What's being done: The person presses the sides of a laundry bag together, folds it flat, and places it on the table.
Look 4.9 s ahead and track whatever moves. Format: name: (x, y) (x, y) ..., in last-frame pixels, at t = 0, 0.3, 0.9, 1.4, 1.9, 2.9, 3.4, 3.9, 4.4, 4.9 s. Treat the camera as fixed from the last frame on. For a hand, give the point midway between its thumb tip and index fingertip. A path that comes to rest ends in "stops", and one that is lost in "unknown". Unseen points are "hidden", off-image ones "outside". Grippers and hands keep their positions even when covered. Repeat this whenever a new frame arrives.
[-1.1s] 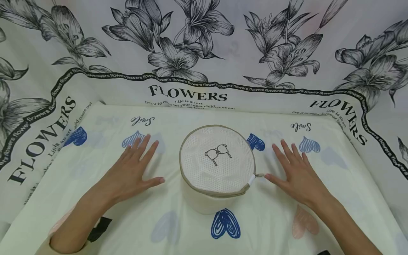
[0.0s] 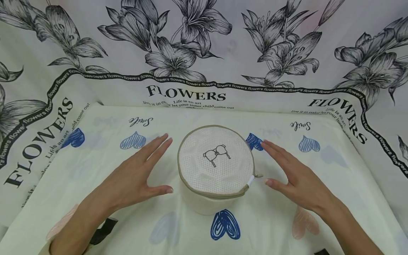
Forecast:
round white mesh laundry bag: (215, 166) (215, 166) (215, 166) (216, 165) (216, 168) (216, 172) (216, 175) stops
left hand: (166, 167) (168, 165) (176, 164) (181, 159) (183, 159) (185, 163) (186, 165) (186, 166) stops
right hand: (261, 165) (256, 161) (246, 157) (243, 155) (240, 159) (237, 163) (235, 166) (234, 173) (232, 175) (230, 177)

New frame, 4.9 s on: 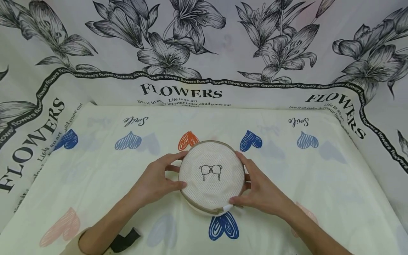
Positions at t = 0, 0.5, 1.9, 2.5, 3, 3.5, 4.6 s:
left hand: (182, 170) (182, 169) (185, 175) (187, 178) (194, 183) (198, 186) (200, 190)
right hand: (227, 177) (228, 177) (225, 182) (223, 183) (223, 184) (214, 188) unknown

